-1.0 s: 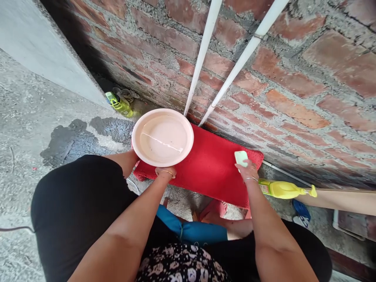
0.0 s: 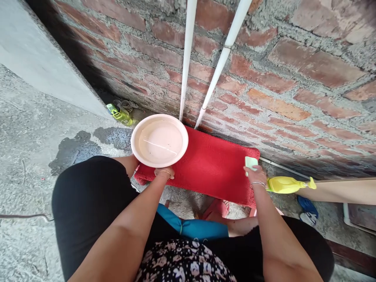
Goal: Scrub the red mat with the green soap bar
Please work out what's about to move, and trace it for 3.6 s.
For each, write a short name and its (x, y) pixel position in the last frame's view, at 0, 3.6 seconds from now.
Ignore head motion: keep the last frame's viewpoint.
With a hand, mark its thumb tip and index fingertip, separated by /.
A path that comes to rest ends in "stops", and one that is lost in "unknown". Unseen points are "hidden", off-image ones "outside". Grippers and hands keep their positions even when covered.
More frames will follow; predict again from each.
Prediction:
green soap bar: (251, 164) (180, 173)
right hand: (244, 168)/(250, 167) (186, 181)/(183, 169)

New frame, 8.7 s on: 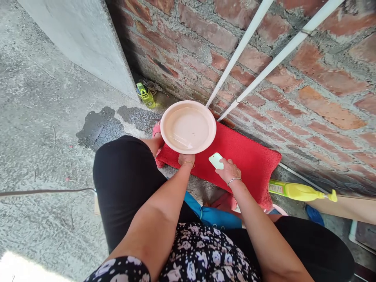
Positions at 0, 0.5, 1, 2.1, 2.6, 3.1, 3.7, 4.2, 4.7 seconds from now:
green soap bar: (217, 161) (211, 155) (254, 183) (242, 178) (225, 167) (222, 162) (211, 158) (214, 151) (219, 144)
right hand: (217, 169)/(220, 161) (212, 163)/(214, 154) (248, 185)/(256, 182) (238, 185)/(247, 179) (225, 177)/(232, 168) (226, 177)/(224, 170) (242, 174)/(242, 172) (246, 178)/(247, 179) (247, 178)/(249, 178)

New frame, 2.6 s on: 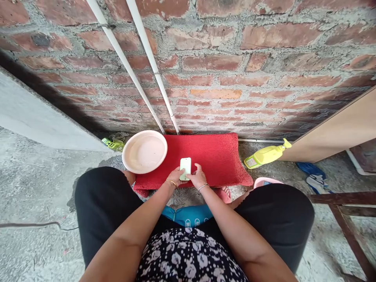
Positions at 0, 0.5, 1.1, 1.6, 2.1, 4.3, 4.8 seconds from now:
green soap bar: (185, 168) (182, 165) (176, 166) (176, 160) (177, 152) hidden (183, 165)
right hand: (187, 175)/(193, 166) (190, 175)/(188, 171) (205, 167)/(207, 165) (215, 168)/(219, 168) (216, 168)/(220, 167) (212, 163)/(213, 162) (186, 164)/(185, 163)

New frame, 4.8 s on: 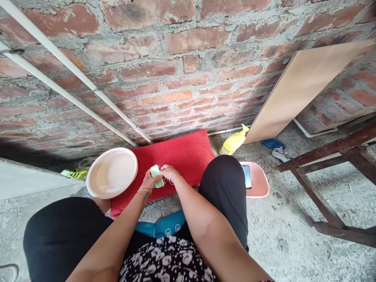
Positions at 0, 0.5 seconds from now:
left hand: (163, 174)/(156, 170) (152, 178)/(149, 175)
right hand: (159, 173)/(159, 172) (154, 188)/(153, 173)

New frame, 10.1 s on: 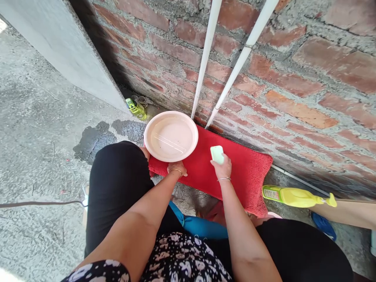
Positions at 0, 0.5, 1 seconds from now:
green soap bar: (217, 154) (230, 161) (230, 160)
right hand: (212, 161)/(222, 154) (223, 166)/(235, 161) (223, 164)/(234, 160)

